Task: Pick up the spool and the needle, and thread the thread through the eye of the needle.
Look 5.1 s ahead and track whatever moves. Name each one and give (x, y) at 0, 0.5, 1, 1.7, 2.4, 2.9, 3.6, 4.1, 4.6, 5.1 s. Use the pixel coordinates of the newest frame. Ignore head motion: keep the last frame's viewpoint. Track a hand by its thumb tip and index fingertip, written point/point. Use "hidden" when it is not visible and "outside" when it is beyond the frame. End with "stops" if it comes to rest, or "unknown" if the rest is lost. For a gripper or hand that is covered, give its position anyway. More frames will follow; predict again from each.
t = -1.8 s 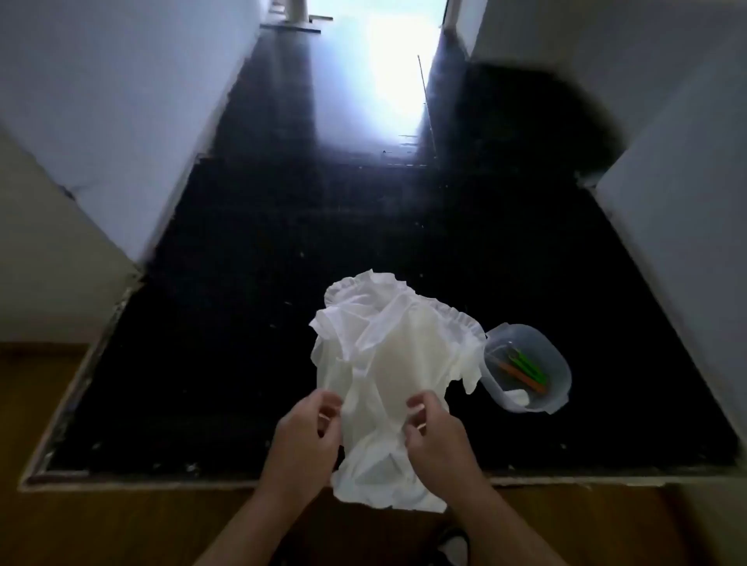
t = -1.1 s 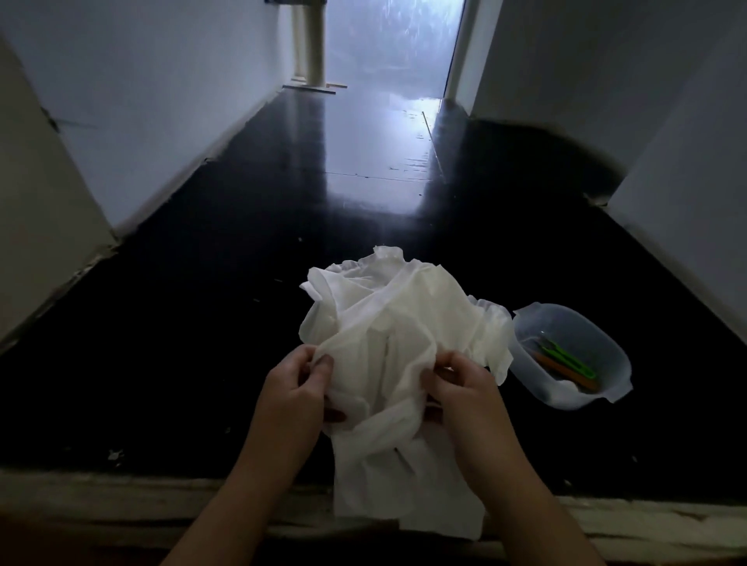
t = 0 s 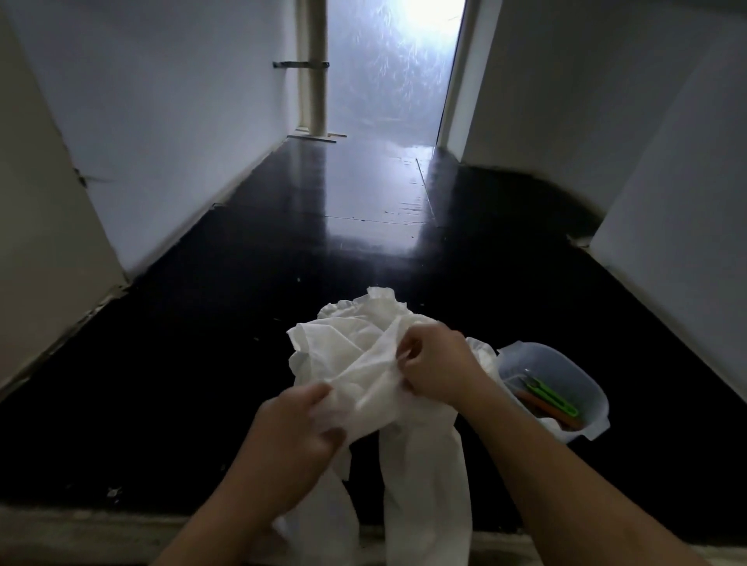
white cloth garment: (379, 379) (348, 251) (358, 357) (356, 374) (355, 359) (345, 361) stops
white thread spool: (550, 425) (550, 425) (550, 425) (550, 425) hidden hidden (506, 451) (493, 399) (405, 395) (384, 386)
left hand: (344, 429)/(342, 421) (268, 190)/(267, 201) (324, 419)/(308, 416) (391, 470)/(377, 403) (399, 405)/(384, 373) (498, 440)/(509, 415) (493, 417)/(486, 427) (507, 395)/(510, 380) (420, 418)/(414, 383) (393, 404)/(381, 371)
right hand: (409, 358)/(398, 363) (423, 188)/(426, 157) (433, 390)/(415, 370) (436, 486)/(437, 468) (502, 393)/(499, 374) (498, 439)/(482, 431) (517, 435)/(518, 433) (509, 418)/(512, 390) (442, 381)/(441, 370) (418, 375)/(416, 375)

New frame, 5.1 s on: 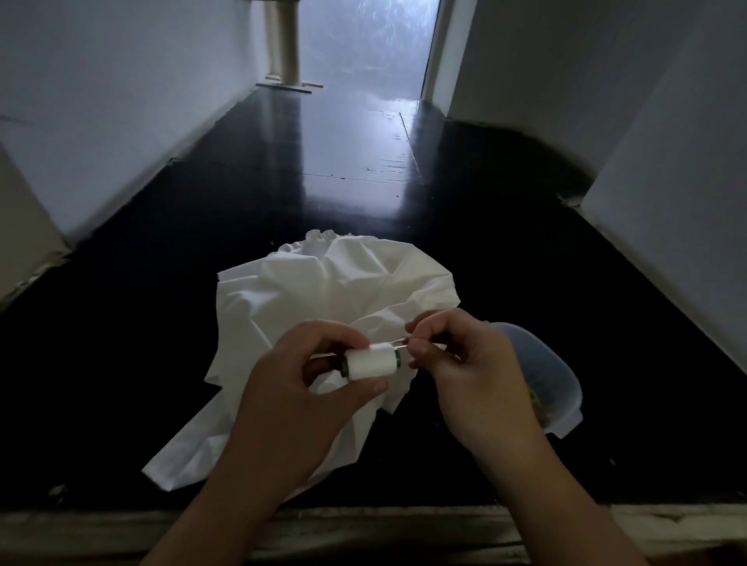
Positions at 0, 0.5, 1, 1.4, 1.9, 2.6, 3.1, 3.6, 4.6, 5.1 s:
white cloth garment: (315, 315) (315, 315) (315, 315) (315, 315) (315, 315) (315, 315) (315, 315) (315, 315) (324, 343) (319, 337)
white thread spool: (371, 362) (368, 369) (364, 359) (360, 351) (302, 332) (298, 341) (306, 350) (311, 356) (388, 392) (373, 382)
sewing needle: (397, 348) (397, 353) (394, 348) (403, 345) (363, 376) (322, 426) (323, 435) (323, 439) (411, 448) (408, 449)
left hand: (382, 383)/(367, 346) (377, 389)/(363, 359) (374, 377)/(359, 350) (367, 375)/(351, 339) (313, 342)/(296, 318) (308, 348)/(294, 330) (318, 355)/(304, 336) (321, 365)/(307, 344) (390, 391)/(403, 375) (378, 383)/(387, 364)
right hand: (410, 349)/(408, 349) (413, 354)/(408, 352) (406, 348)/(404, 349) (424, 348)/(422, 346) (371, 373)/(373, 376) (353, 421)/(345, 422) (376, 411)/(355, 408) (335, 435)/(340, 434) (441, 449)/(439, 447) (458, 439)/(447, 433)

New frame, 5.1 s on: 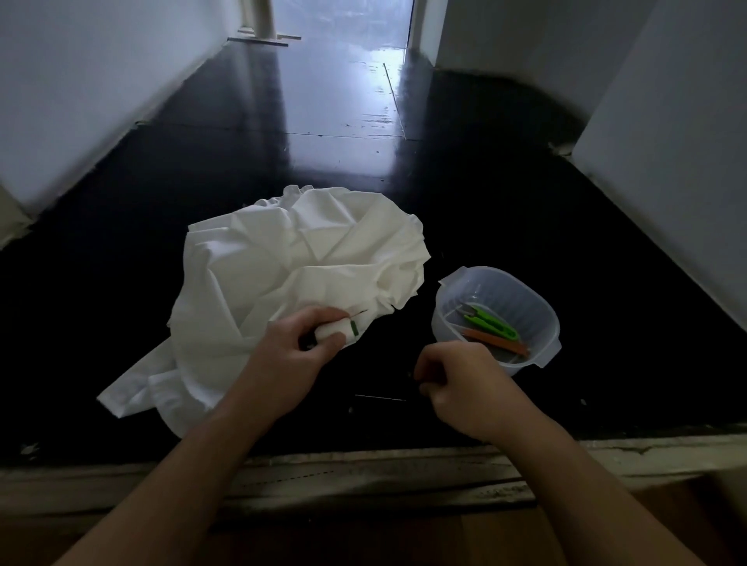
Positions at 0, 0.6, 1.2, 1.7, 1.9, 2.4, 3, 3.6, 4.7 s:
white cloth garment: (280, 292) (257, 254) stops
white thread spool: (335, 333) (314, 299) (309, 269) (317, 297) (313, 291) (289, 285) (272, 272) (272, 276) (216, 263)
length of white thread: hidden hidden hidden hidden hidden (377, 280) (442, 218) (341, 307) (480, 242)
left hand: (342, 335)/(352, 316) (322, 312)/(323, 283) (336, 297)/(323, 248) (326, 329)/(325, 271) (329, 325)/(323, 271) (309, 292)/(304, 272) (285, 270)/(281, 260) (286, 279)/(277, 258) (216, 259)/(218, 250)
right hand: (427, 386)/(416, 381) (395, 342)/(384, 334) (325, 278)/(311, 227) (341, 309)/(332, 288) (356, 302)/(342, 290) (387, 251)/(376, 260) (422, 247)/(430, 243) (361, 298)/(357, 311) (491, 254)/(479, 255)

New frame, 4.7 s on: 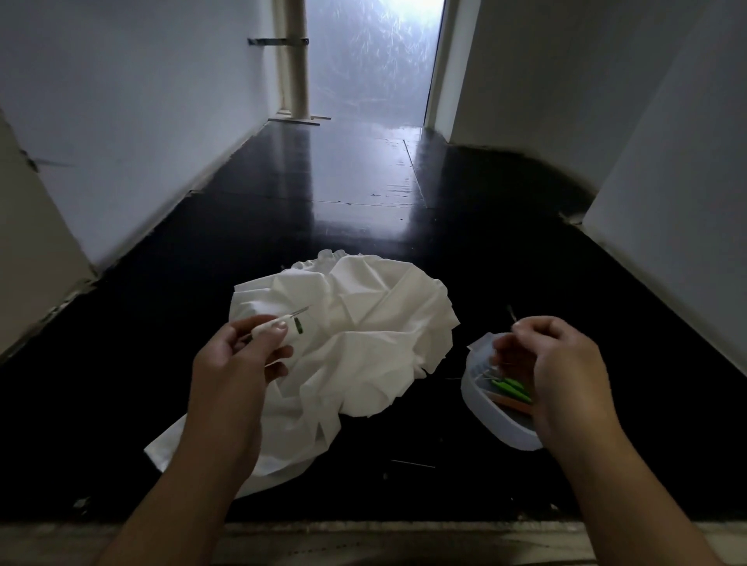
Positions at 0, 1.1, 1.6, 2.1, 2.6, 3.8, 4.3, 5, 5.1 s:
white thread spool: (278, 330) (361, 362) (316, 329) (299, 324) (366, 357) (322, 342) (360, 363) (274, 330) (276, 329)
length of white thread: (511, 317) (406, 375) (452, 374) (453, 414) hidden (456, 436) (437, 439) (458, 437) (458, 436)
left hand: (279, 327)/(280, 319) (367, 365)/(374, 354) (316, 331)/(313, 320) (287, 319)/(288, 312) (357, 350)/(361, 342) (312, 335)/(313, 332) (349, 356)/(354, 350) (262, 321)/(262, 320) (263, 320)/(263, 317)
right hand: (522, 329)/(511, 329) (414, 364)/(405, 381) (467, 339)/(458, 350) (482, 359)/(473, 367) (368, 396)/(361, 369) (468, 371)/(462, 313) (403, 374)/(393, 390) (481, 360)/(473, 378) (485, 357)/(471, 373)

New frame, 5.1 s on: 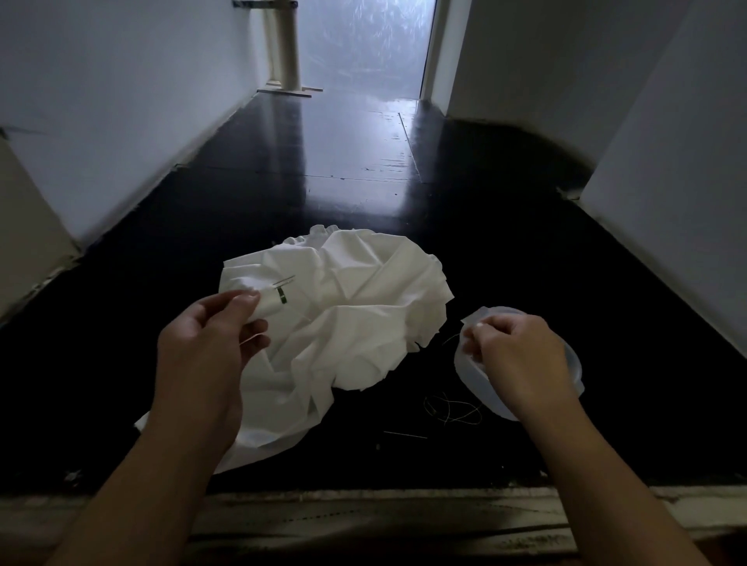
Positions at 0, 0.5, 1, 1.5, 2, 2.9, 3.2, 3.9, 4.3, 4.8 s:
white thread spool: (264, 301) (352, 327) (335, 329) (280, 306) (276, 293) (364, 306) (363, 304) (330, 300) (338, 309) (338, 310)
green thread snips: (523, 366) (523, 366) hidden hidden hidden (499, 353) (532, 327) (390, 323) (390, 332) (406, 328)
left hand: (250, 291)/(250, 289) (338, 318)/(345, 315) (325, 319)/(328, 310) (266, 295)/(266, 292) (257, 283)/(261, 279) (364, 329)/(360, 287) (373, 329)/(363, 283) (357, 334)/(349, 280) (363, 344)/(356, 288) (361, 343)/(356, 291)
right hand: (479, 329)/(465, 345) (411, 365)/(395, 296) (418, 323)/(413, 346) (467, 315)/(456, 334) (482, 331)/(464, 318) (512, 361)/(518, 350) (529, 336)/(548, 331) (402, 333)/(395, 326) (394, 342)/(393, 335) (409, 338)/(407, 335)

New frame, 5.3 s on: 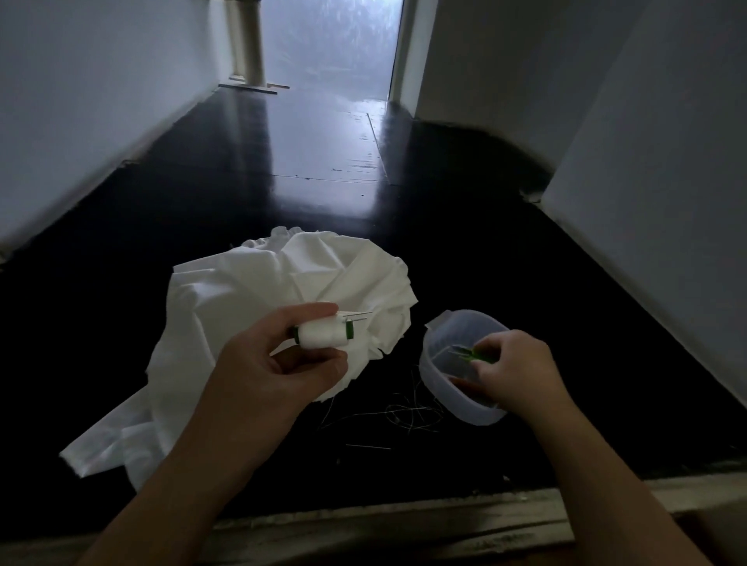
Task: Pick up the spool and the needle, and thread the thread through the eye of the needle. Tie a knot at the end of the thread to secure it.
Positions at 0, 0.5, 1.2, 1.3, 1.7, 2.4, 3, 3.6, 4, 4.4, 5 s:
white thread spool: (323, 333) (394, 351) (479, 354) (485, 359) (494, 366) stops
sewing needle: (368, 447) (368, 447) (368, 447) (368, 447) (368, 447) (368, 447) (385, 451) (370, 468) (372, 473) (359, 421) (336, 327)
length of white thread: (403, 413) (423, 415) (422, 411) (421, 412) (364, 426) (403, 418) (415, 419) (411, 426) (412, 433) (410, 431) (405, 428)
green thread snips: (473, 355) (479, 364) (494, 387) (494, 387) (494, 387) (494, 387) (494, 387) (494, 387) (494, 387) (494, 387) hidden
left hand: (345, 363)/(339, 310) (405, 387)/(409, 336) (386, 372)/(379, 341) (382, 370)/(374, 339) (365, 377)/(361, 344) (359, 406)/(356, 398) (392, 501)/(391, 451) (385, 513)/(388, 482) (381, 531)/(393, 481) (397, 526)/(404, 512) (331, 342)/(336, 335)
right hand: (474, 361)/(473, 351) (398, 352)/(395, 339) (485, 358)/(485, 335) (484, 353)/(484, 326) (361, 405)/(357, 352) (391, 345)/(384, 356) (409, 344)/(403, 353) (410, 353)/(403, 365) (411, 373)/(403, 386) (408, 369)/(401, 382) (382, 353)/(374, 371)

